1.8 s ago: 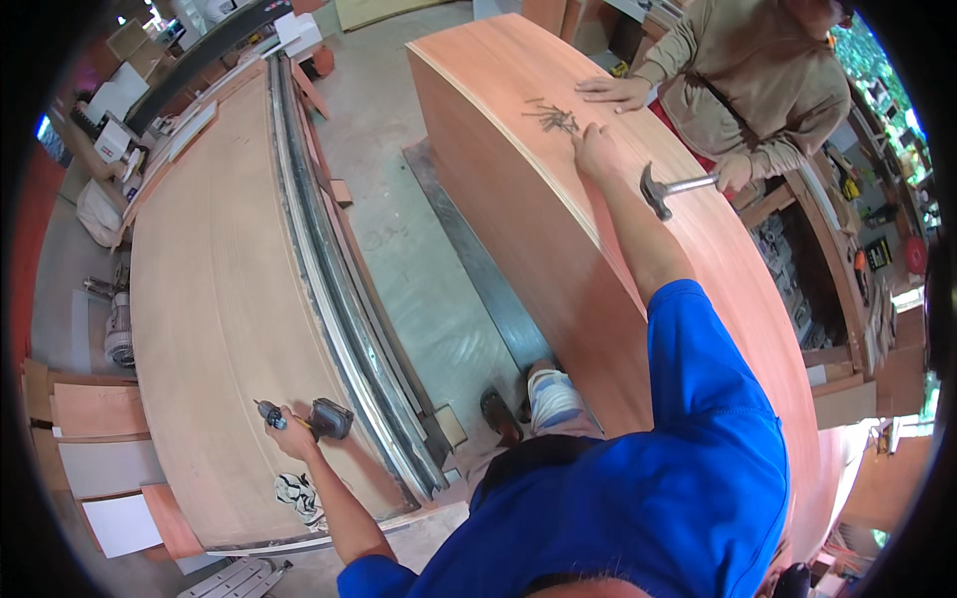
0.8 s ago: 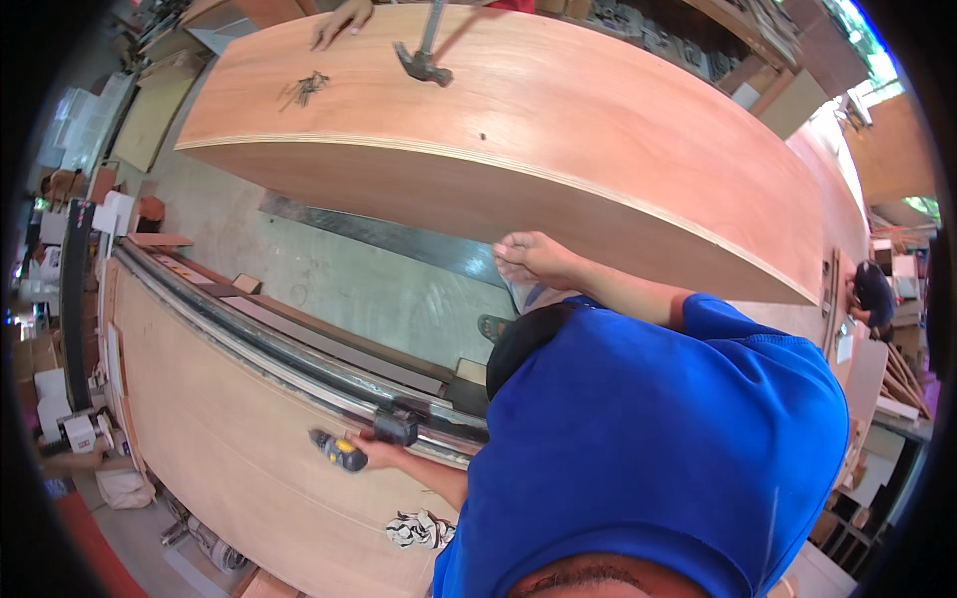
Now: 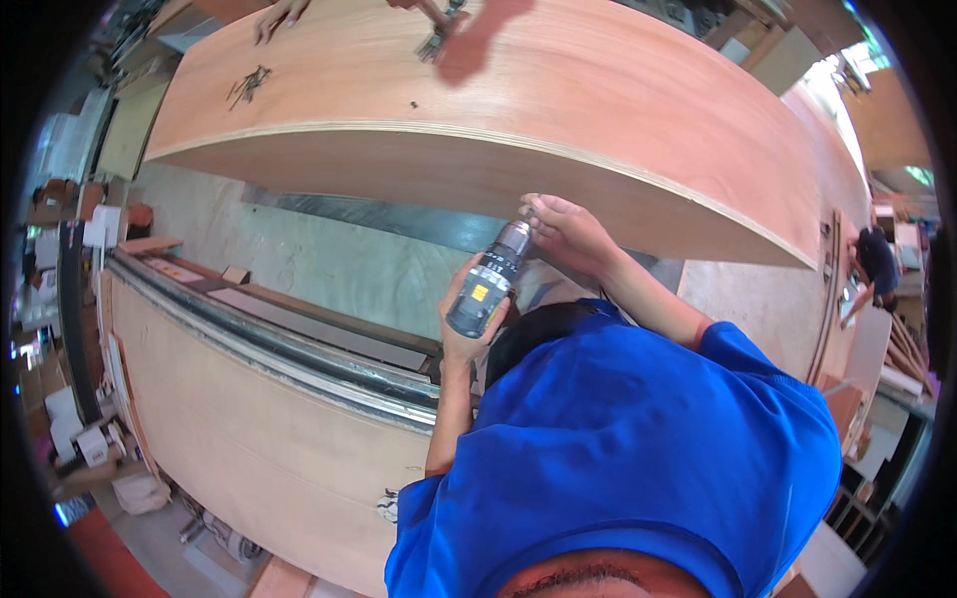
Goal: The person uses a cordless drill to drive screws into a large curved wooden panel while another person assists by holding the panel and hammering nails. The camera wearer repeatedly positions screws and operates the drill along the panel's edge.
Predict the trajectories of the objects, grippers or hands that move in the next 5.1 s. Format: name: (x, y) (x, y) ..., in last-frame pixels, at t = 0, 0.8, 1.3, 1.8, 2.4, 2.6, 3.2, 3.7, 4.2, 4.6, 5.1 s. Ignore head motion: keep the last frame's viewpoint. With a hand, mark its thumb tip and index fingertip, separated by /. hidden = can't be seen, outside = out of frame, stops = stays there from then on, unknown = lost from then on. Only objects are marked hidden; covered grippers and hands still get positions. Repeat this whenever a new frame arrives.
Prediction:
cordless drill: (483, 290) (505, 278) stops
dark screw: (528, 211) (517, 189) (517, 188) (520, 191) (524, 182) stops
left hand: (508, 299)/(480, 257) (527, 280)/(490, 256) (527, 273)/(492, 248) (525, 276)/(487, 250) (529, 276)/(492, 248) (528, 274)/(490, 250) (531, 283)/(497, 255) (530, 276)/(491, 251) stops
right hand: (538, 201)/(528, 202) (516, 189)/(508, 201) (518, 185)/(510, 195) (520, 190)/(515, 207) (538, 157)/(544, 102) (538, 159)/(543, 106) (535, 164)/(541, 113) (535, 161)/(540, 111) (533, 162)/(539, 113) (533, 161)/(539, 113) (434, 196)/(423, 142)

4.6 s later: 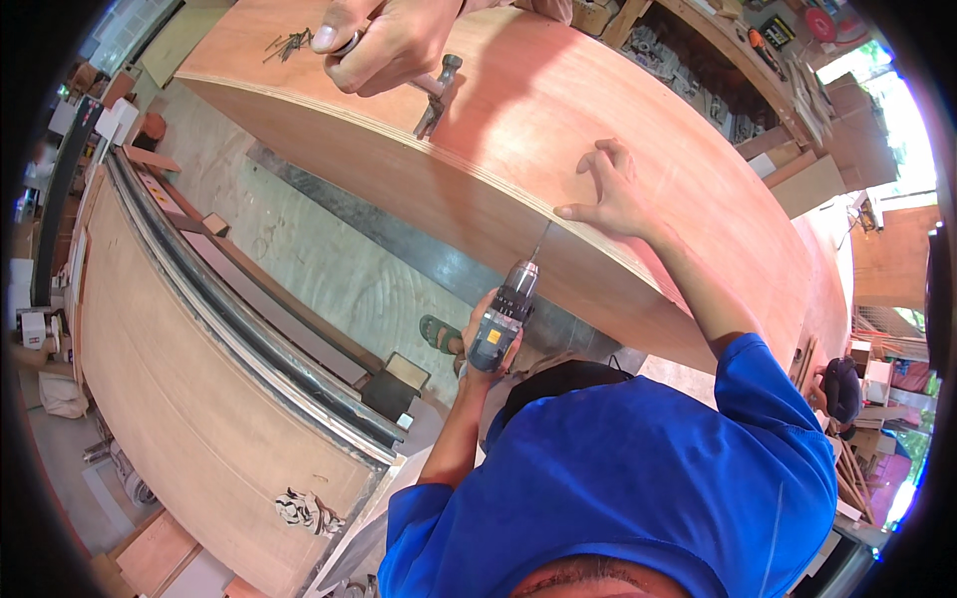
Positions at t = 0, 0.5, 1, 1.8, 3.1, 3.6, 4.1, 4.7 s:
left hand: (520, 327)/(492, 291) (519, 328)/(492, 292) (521, 327)/(494, 290) (521, 327)/(496, 291) (521, 327)/(496, 291) (522, 328)/(495, 293) (521, 335)/(493, 298) (504, 340)/(489, 301)
right hand: (563, 213)/(584, 167) (455, 214)/(465, 152) (543, 190)/(556, 149) (599, 201)/(627, 162) (570, 223)/(609, 157) (572, 218)/(606, 153) (570, 219)/(600, 145) (566, 222)/(597, 142)

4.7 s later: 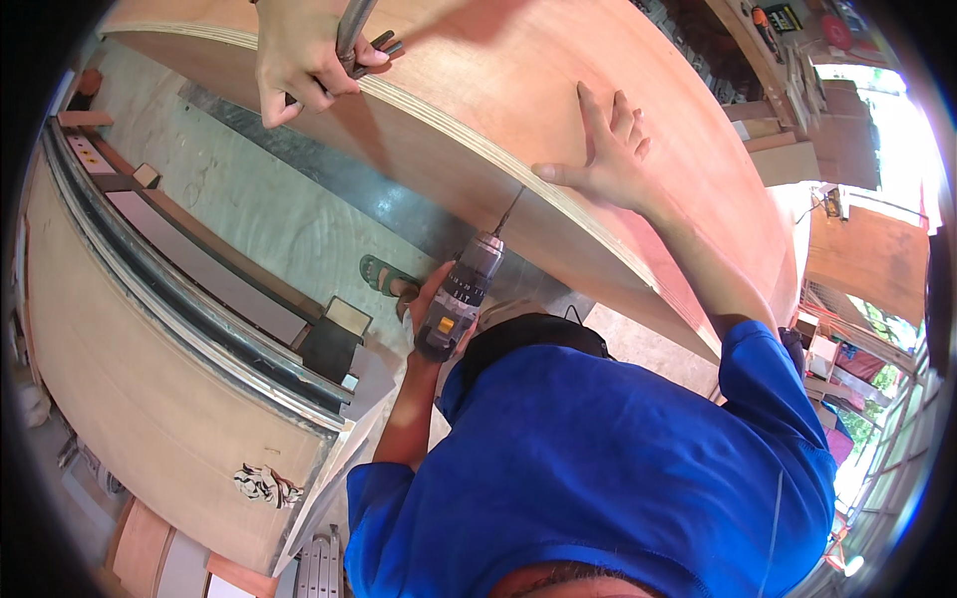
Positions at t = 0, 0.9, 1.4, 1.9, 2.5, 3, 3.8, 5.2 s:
left hand: (456, 311)/(439, 263) (486, 311)/(451, 264) (486, 314)/(449, 266) (476, 307)/(447, 267) (485, 313)/(448, 264) (475, 301)/(447, 265) (485, 310)/(450, 263) (480, 306)/(456, 255)

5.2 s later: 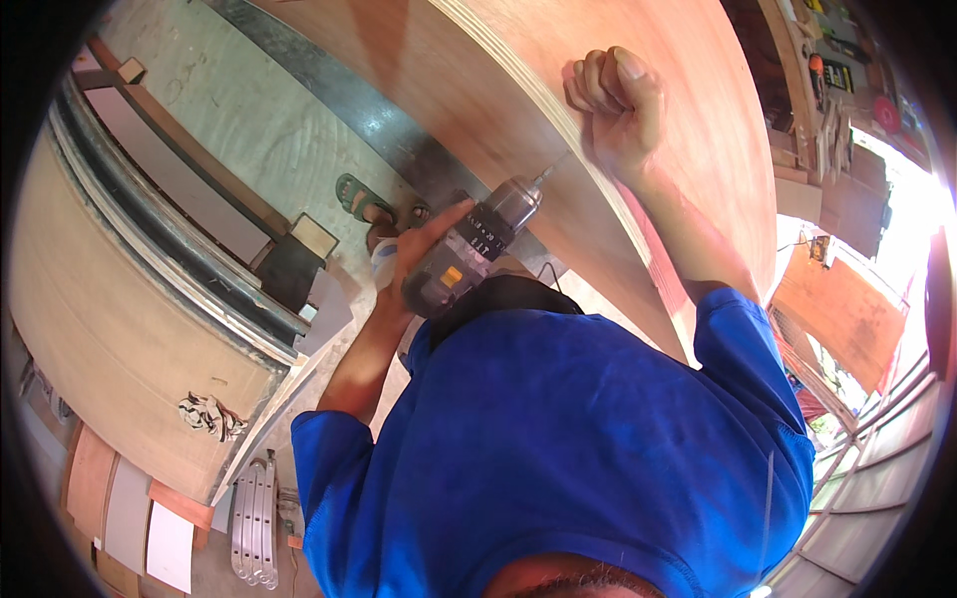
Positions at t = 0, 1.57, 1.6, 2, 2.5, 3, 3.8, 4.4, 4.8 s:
cordless drill: (464, 257) (443, 223) (432, 223) (240, 234) (148, 260) (126, 263) (90, 80) hidden hidden
left hand: (479, 264)/(466, 202) (465, 247)/(458, 216) (456, 246)/(446, 213) (261, 240)/(226, 214) (159, 252)/(147, 248) (139, 259)/(134, 260) (92, 86)/(89, 85) unknown
right hand: (629, 58)/(626, 102) (551, 136)/(580, 78) (520, 176)/(551, 109) (479, 172)/(518, 116) unknown

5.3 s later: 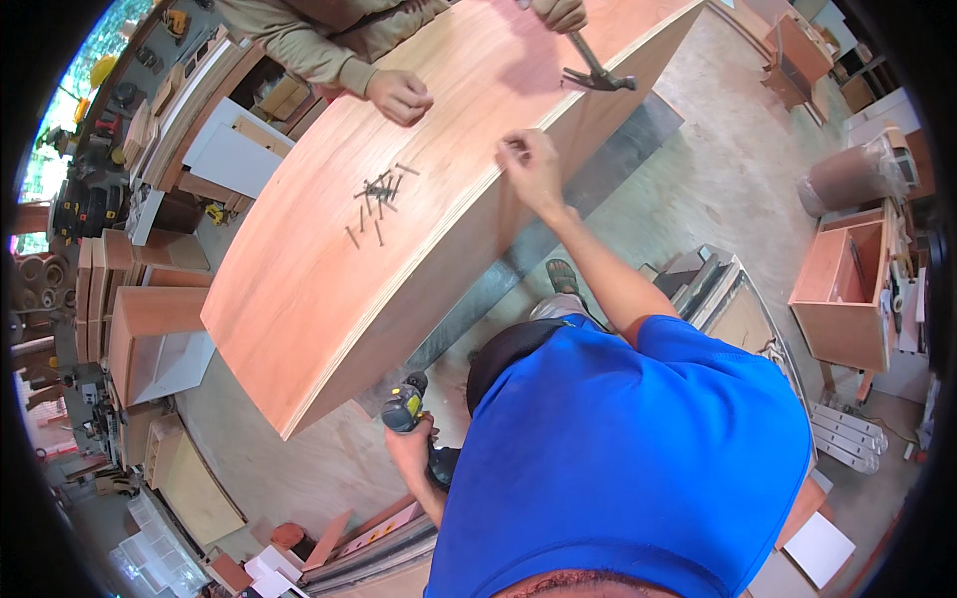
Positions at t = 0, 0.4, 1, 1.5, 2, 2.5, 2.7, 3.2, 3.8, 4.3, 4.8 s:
cordless drill: (405, 408) (473, 203) (527, 56) (530, 47) (534, 47) (539, 38) (546, 35) (370, 153) (250, 381) (262, 368) (262, 362)
dark screw: (562, 82) (560, 87) (556, 92) (554, 95) (558, 94) hidden hidden hidden (305, 345) (315, 349) (317, 344)
left hand: (427, 419)/(410, 411) (506, 223)/(488, 207) (548, 75)/(532, 71) (546, 65)/(530, 61) (541, 67)/(528, 61) (541, 60)/(530, 57) (563, 71)/(541, 71) (404, 200)/(389, 195) (269, 405)/(264, 393) (278, 395)/(275, 386) (279, 389)/(278, 380)
right hand: (502, 146)/(507, 142) (574, 107)/(573, 90) (559, 101)/(550, 86) (557, 106)/(548, 90) (558, 108)/(550, 82) (545, 100)/(544, 70) (545, 99)/(541, 75) (435, 173)/(418, 155) (321, 341)/(288, 338) (333, 343)/(302, 338) (332, 336)/(308, 333)

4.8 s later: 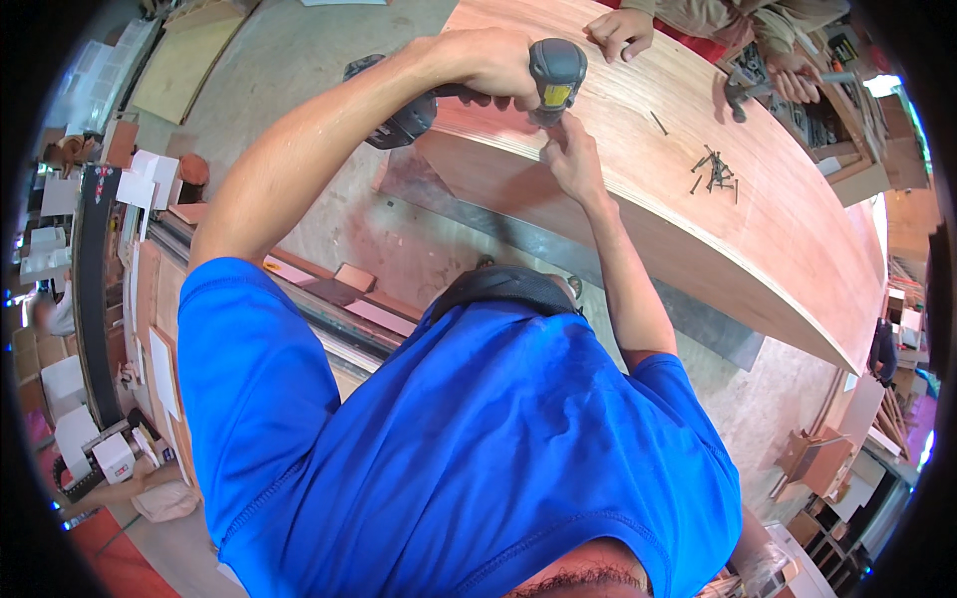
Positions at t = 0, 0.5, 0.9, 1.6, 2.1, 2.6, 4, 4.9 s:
cordless drill: (550, 78) (547, 83) (495, 75) (480, 259) (687, 337) (720, 376) (740, 361) (744, 364)
dark screw: (659, 123) (659, 123) (659, 123) (643, 153) (743, 286) (760, 325) (774, 311) (778, 312)
left hand: (526, 107)/(519, 98) (523, 110)/(509, 102) (495, 106)/(498, 71) (496, 285)/(477, 252) (691, 352)/(687, 313) (721, 383)/(726, 353) (742, 360)/(743, 343) (748, 363)/(747, 345)
right hand: (557, 142)/(547, 112) (557, 145)/(551, 113) (558, 139)/(554, 106) (631, 158)/(626, 159) (736, 270)/(722, 274) (756, 315)/(745, 318) (771, 304)/(758, 311) (772, 287)/(782, 265)

